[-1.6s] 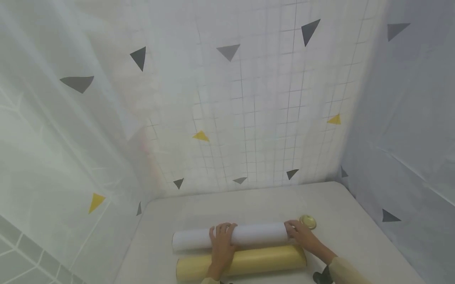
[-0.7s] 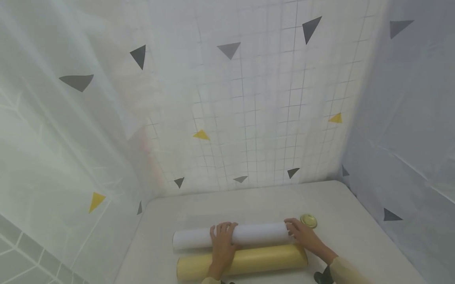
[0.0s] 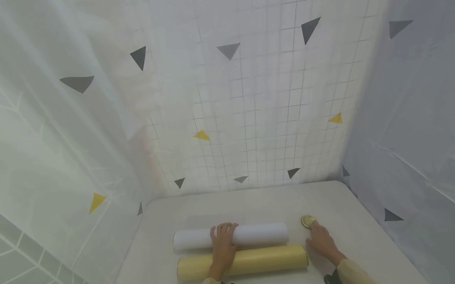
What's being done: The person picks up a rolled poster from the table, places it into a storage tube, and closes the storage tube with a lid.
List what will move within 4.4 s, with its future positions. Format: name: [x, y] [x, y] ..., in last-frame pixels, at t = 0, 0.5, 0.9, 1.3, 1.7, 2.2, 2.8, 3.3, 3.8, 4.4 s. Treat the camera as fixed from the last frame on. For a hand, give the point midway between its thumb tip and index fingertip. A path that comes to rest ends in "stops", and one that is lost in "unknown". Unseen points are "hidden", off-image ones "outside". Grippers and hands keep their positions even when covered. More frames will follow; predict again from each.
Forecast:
round gold lid: [309, 222] [309, 229] [306, 231] [306, 232] [307, 232] [304, 231] [300, 231] hidden hidden hidden
right hand: [317, 233] [317, 233] [313, 232] [312, 229] [313, 230] [310, 228] [306, 227] [299, 220] [290, 225] [291, 233]

